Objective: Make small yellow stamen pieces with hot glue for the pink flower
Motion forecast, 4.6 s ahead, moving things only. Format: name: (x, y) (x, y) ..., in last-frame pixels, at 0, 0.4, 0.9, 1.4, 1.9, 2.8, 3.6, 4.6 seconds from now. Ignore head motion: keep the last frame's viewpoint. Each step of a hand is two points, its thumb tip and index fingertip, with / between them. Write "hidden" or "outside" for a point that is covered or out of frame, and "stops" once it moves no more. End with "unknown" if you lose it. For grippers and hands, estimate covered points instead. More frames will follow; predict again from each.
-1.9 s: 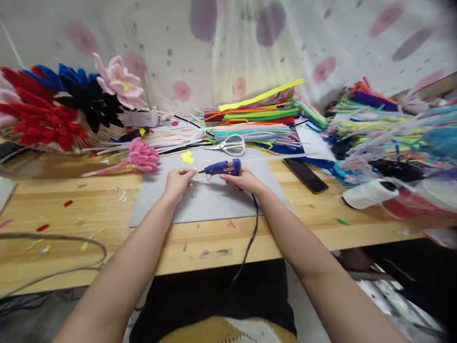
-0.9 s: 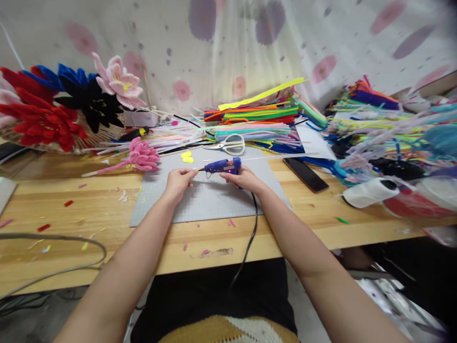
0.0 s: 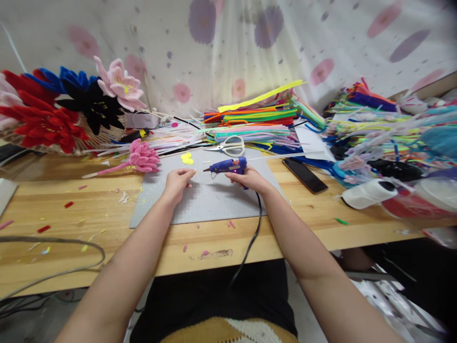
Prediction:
blue hot glue gun: (230, 166) (244, 156) (244, 158) stops
short white stem piece: (195, 171) (194, 171) (193, 171) (194, 172) (195, 172) (202, 178) (200, 175) (192, 172)
left hand: (198, 171)/(195, 173) (197, 169)/(193, 172) (193, 170)/(189, 173) (196, 173)/(193, 176) (194, 170)/(192, 174) (204, 179)/(193, 164) (204, 183)/(202, 162) (166, 163)/(147, 153)
right hand: (225, 174)/(232, 181) (237, 162)/(241, 171) (237, 167)/(243, 163) (205, 179)/(210, 178) (200, 178)/(201, 180) (205, 169)/(204, 167) (202, 174)/(202, 169) (218, 167)/(218, 160)

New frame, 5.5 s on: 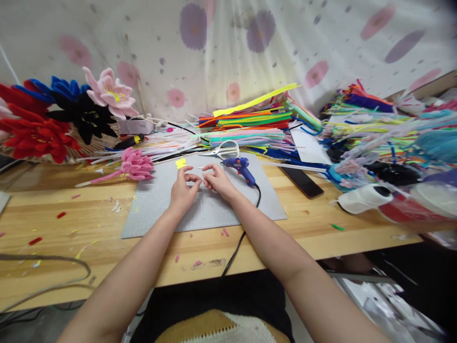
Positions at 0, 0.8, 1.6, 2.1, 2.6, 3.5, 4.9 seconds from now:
short white stem piece: (201, 181) (205, 179) (186, 178) stops
left hand: (200, 180)/(192, 169) (199, 180)/(202, 171) (181, 171)/(174, 166) (160, 168)/(163, 166) (168, 169)/(166, 176) (173, 177)/(162, 162) (171, 181)/(162, 166)
right hand: (203, 176)/(203, 171) (213, 173)/(211, 169) (211, 184)/(204, 170) (214, 173)/(210, 176) (191, 167)/(193, 164) (191, 166)/(189, 156) (199, 191)/(200, 182)

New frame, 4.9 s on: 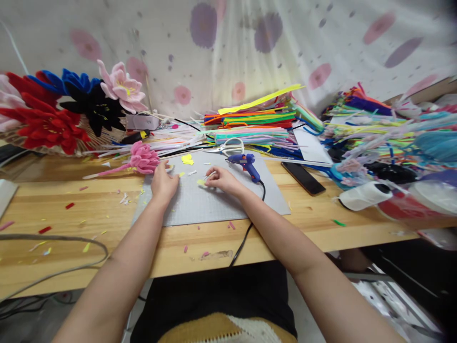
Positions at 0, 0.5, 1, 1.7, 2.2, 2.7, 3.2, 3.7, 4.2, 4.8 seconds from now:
small yellow pipe cleaner piece: (201, 182) (212, 187) (216, 196) stops
left hand: (177, 175)/(169, 161) (175, 173)/(169, 161) (189, 174)/(189, 162) (189, 174)/(189, 162) (189, 174)/(189, 162) (189, 174)/(189, 162) (189, 174)/(189, 163) (185, 168)/(186, 156) (200, 176)/(202, 174) (200, 174)/(198, 165)
right hand: (205, 185)/(207, 177) (212, 193)/(211, 185) (216, 178)/(215, 174) (197, 169)/(190, 160) (205, 164)/(200, 153) (198, 169)/(191, 158) (207, 163)/(201, 152) (211, 171)/(209, 159) (211, 171)/(209, 159) (241, 170)/(245, 169)

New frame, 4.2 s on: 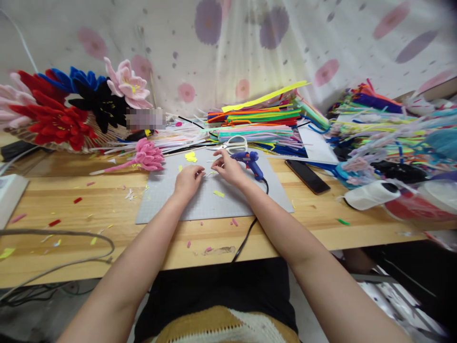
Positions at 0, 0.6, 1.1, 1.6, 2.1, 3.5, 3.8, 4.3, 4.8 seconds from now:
blue hot glue gun: (249, 159) (248, 158) (232, 164) (230, 165) (230, 165) (245, 159) stops
small yellow pipe cleaner piece: (218, 193) (218, 193) (218, 193) (218, 193) (218, 193) (217, 193) (217, 192) (214, 175) (209, 172)
left hand: (203, 173)/(204, 172) (203, 171)/(201, 162) (202, 172)/(200, 162) (203, 172)/(201, 162) (202, 171)/(201, 162) (195, 167)/(190, 161) (196, 167)/(192, 161) (196, 167)/(192, 161) (204, 171)/(201, 162)
right hand: (214, 168)/(212, 156) (244, 168)/(248, 167) (227, 172)/(232, 178) (225, 172)/(228, 177) (226, 172)/(229, 177) (220, 192)/(222, 191) (220, 187)/(221, 189) (215, 179)/(217, 175) (209, 177)/(210, 166)

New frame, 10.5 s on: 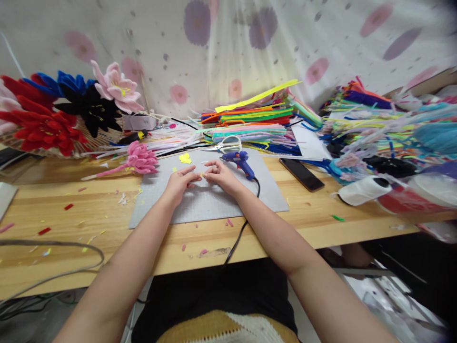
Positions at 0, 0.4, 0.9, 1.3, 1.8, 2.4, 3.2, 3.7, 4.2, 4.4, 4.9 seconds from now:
left hand: (201, 174)/(197, 166) (204, 175)/(198, 166) (204, 174)/(191, 164) (203, 172)/(187, 164) (203, 172)/(190, 163) (203, 172)/(189, 167) (204, 173)/(192, 165) (202, 167)/(194, 163) (203, 172)/(190, 164) (204, 172)/(188, 165) (204, 173)/(192, 167)

